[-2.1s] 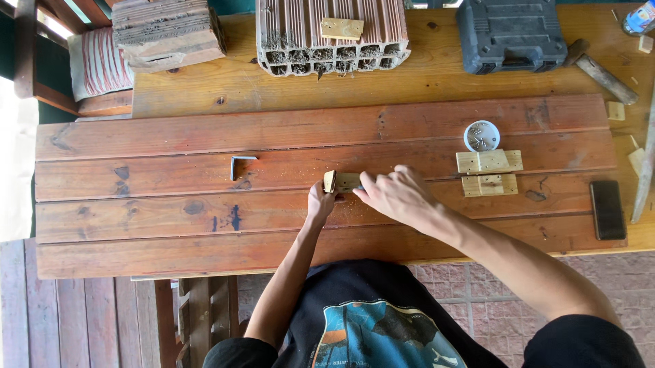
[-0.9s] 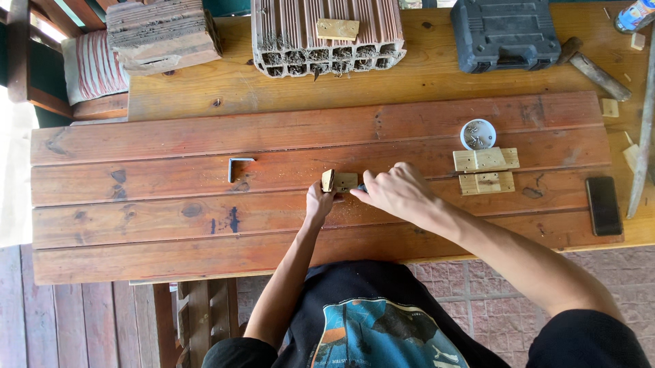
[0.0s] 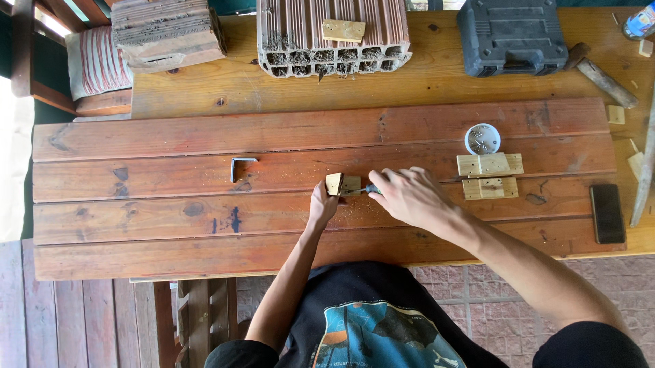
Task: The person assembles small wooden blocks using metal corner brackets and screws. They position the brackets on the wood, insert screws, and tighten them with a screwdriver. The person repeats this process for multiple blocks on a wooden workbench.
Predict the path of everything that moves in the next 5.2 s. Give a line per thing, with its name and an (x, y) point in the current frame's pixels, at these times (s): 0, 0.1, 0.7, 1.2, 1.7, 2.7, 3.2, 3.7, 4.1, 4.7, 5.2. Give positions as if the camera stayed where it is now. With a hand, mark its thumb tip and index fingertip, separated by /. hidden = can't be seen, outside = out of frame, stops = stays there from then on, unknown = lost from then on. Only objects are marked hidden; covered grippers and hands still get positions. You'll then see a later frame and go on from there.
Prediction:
screwdriver with black and green handle: (368, 189) (369, 188) (362, 190) (359, 191) (363, 191) (368, 189) (369, 189) (363, 188) (398, 172) (396, 169) (390, 180)
L-shaped assembly of wooden blocks: (341, 185) (340, 185) (340, 184) (341, 186) (340, 184) (340, 184) (341, 185) (340, 182) (338, 180) (336, 173) (311, 165)
left hand: (340, 190)/(334, 188) (340, 191)/(334, 188) (337, 192)/(334, 189) (337, 191)/(334, 189) (337, 192)/(333, 190) (339, 194)/(334, 192) (342, 192)/(331, 192) (337, 194)/(334, 189) (338, 191)/(333, 185) (331, 182)/(331, 189) (304, 170)/(299, 173)
right hand: (372, 192)/(373, 181) (371, 191)/(375, 180) (374, 192)/(371, 186) (360, 182)/(379, 184) (372, 184)/(382, 193) (388, 188)/(387, 183) (384, 191)/(388, 188) (380, 187)/(384, 189) (413, 170)/(423, 184) (401, 182)/(408, 162) (333, 164)/(328, 157)

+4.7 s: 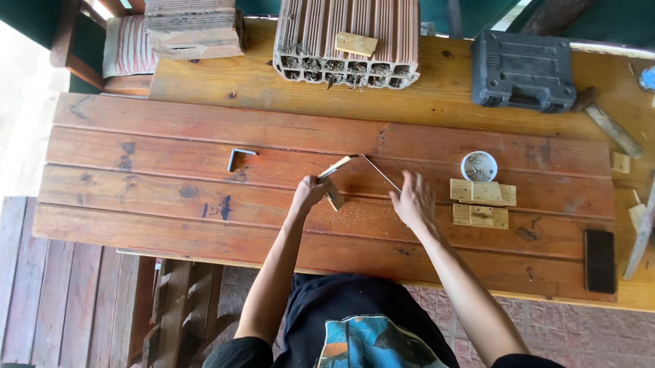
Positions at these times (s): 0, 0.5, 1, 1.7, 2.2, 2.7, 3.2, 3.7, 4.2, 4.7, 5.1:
screwdriver with black and green handle: (389, 181) (383, 194) stops
L-shaped assembly of wooden blocks: (332, 177) (308, 165) (282, 142) (281, 142) (287, 144) stops
long drilled wooden block: (483, 192) (483, 192) (483, 192) (483, 192) (483, 192) (483, 192) (483, 188) (466, 183) (356, 195) (336, 187) (335, 194)
short drilled wooden block: (487, 191) (487, 191) (487, 191) (487, 191) (487, 191) (487, 191) (490, 188) (478, 186) (374, 205) (344, 220) (352, 215)
left hand: (325, 185)/(324, 192) (301, 169)/(296, 171) (275, 144)/(273, 141) (269, 141)/(266, 134) (309, 159)/(312, 154) (419, 184)/(421, 179) (458, 186)/(457, 170) (448, 181)/(449, 167) (334, 194)/(336, 189) (310, 186)/(308, 180) (310, 190)/(311, 181)
right hand: (391, 194)/(400, 175) (327, 167)/(324, 160) (298, 143)/(297, 137) (299, 148)/(297, 135) (332, 165)/(332, 158) (429, 193)/(432, 185) (493, 204)/(496, 174) (480, 199)/(481, 174) (377, 216)/(374, 194) (344, 232)/(344, 211) (351, 227)/(353, 206)

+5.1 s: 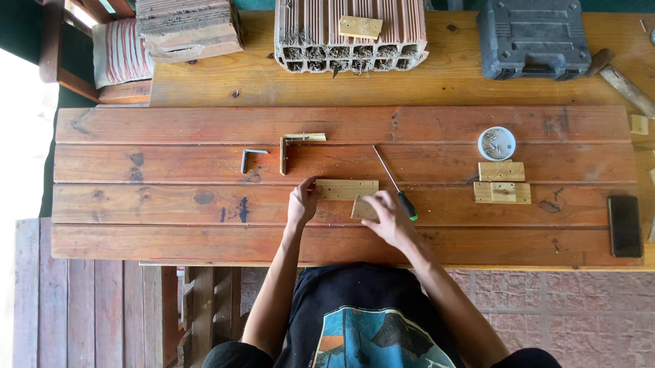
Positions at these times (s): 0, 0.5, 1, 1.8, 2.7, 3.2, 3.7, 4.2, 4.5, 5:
long drilled wooden block: (346, 189) (344, 200) (350, 199) (348, 204) (322, 206) (322, 206) (337, 208) (350, 208) (360, 204) (366, 191)
short drilled wooden block: (364, 209) (413, 174) stops
metal corner bracket: (248, 154) (248, 154) (248, 154) (248, 154) (248, 154) (251, 181) (329, 205) (365, 197) (373, 200) (388, 194)
left hand: (319, 187)/(318, 177) (324, 204)/(320, 188) (356, 208)/(337, 199) (326, 220)/(322, 195) (244, 171)/(238, 176) (240, 191)/(242, 194) (316, 205)/(317, 212) (337, 217)/(330, 193) (324, 198)/(322, 177) (372, 215)/(357, 175)
right hand: (365, 221)/(364, 199) (410, 186)/(418, 163) (365, 207)/(370, 201) (373, 215)/(373, 185) (306, 201)/(305, 197) (329, 202)/(330, 191) (355, 220)/(352, 196) (369, 202)/(366, 194) (379, 206)/(378, 200) (391, 197)/(392, 192)

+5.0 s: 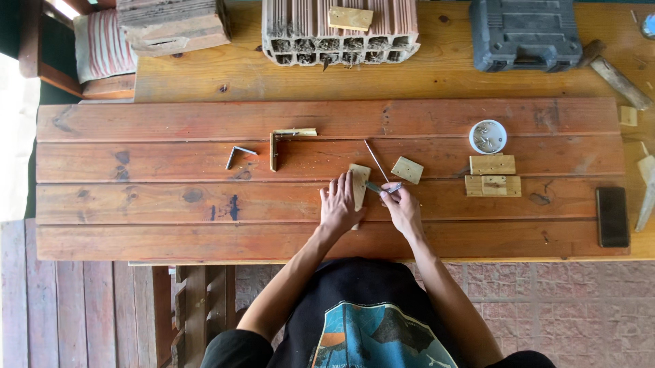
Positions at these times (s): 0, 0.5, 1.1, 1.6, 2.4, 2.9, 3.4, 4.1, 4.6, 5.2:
long drilled wooden block: (357, 188) (331, 193) stops
metal corner bracket: (381, 190) (360, 197) (355, 200) stops
left hand: (365, 211)/(349, 171) (340, 211)/(339, 186) (345, 206)/(343, 197) (344, 206)/(341, 197) (343, 206)/(340, 196) (362, 188)/(360, 184) (449, 169)/(448, 170) (445, 173)/(449, 163) (376, 226)/(375, 219) (339, 205)/(338, 200)
right hand: (384, 193)/(384, 187) (362, 203)/(364, 197) (357, 205)/(357, 197) (356, 206)/(357, 198) (356, 206)/(356, 198) (385, 199)/(387, 186) (484, 152)/(487, 148) (465, 153)/(467, 152) (380, 219)/(377, 221) (390, 201)/(401, 193)

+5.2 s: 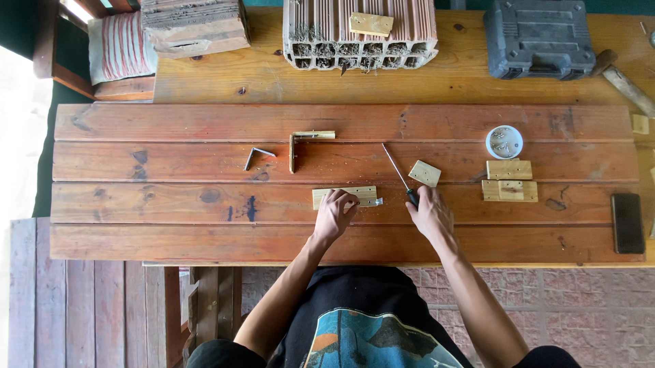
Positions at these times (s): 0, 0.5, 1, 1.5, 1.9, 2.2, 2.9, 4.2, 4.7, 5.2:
screwdriver with black and green handle: (405, 184) (419, 179) (391, 192) (386, 190) (366, 200) (366, 195) (372, 191) (370, 195) (374, 189) (370, 191)
right hand: (408, 203)/(419, 196) (433, 188)/(433, 179) (421, 196)/(401, 188) (418, 195)/(397, 187) (392, 200)/(376, 196) (376, 192)/(378, 183) (378, 190)/(374, 179) (374, 196)/(378, 189) (380, 188)/(379, 178) (367, 192)/(374, 181)

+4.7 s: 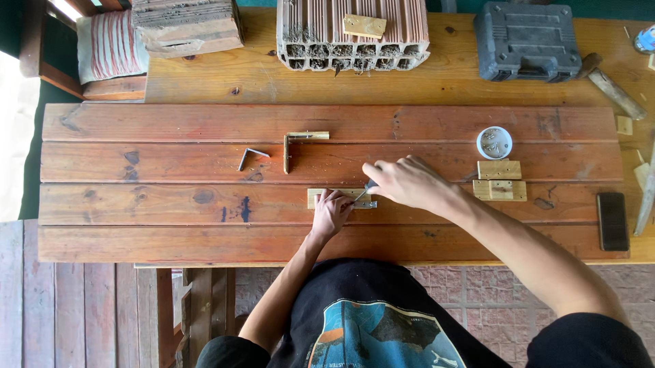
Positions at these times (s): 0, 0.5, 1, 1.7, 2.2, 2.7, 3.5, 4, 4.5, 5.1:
screwdriver with black and green handle: (367, 188) (363, 191) (365, 191) (367, 180) (362, 177) (367, 158) (358, 161) (361, 160) (357, 156) (356, 142)
long drilled wooden block: (339, 197) (338, 197) (339, 199) (342, 190) (343, 183) (350, 181) stops
metal corner bracket: (366, 204) (367, 204) (365, 205) (366, 196) (354, 184) (366, 192) (366, 194) (365, 198) (364, 191) (349, 166)
left hand: (353, 207)/(351, 203) (353, 207)/(351, 203) (353, 213)/(346, 186) (355, 202)/(345, 176) (356, 192)/(352, 167) (353, 196)/(354, 166) (352, 195)/(352, 176) (350, 197)/(352, 176) (351, 195)/(350, 177) (352, 197)/(347, 184)
right hand: (373, 187)/(372, 178) (361, 191)/(367, 181) (374, 190)/(364, 184) (379, 179)/(370, 176) (368, 180)/(369, 173) (370, 155)/(371, 148) (351, 161)/(355, 136) (354, 150)/(374, 142) (352, 148)/(368, 139) (362, 137)/(356, 130)

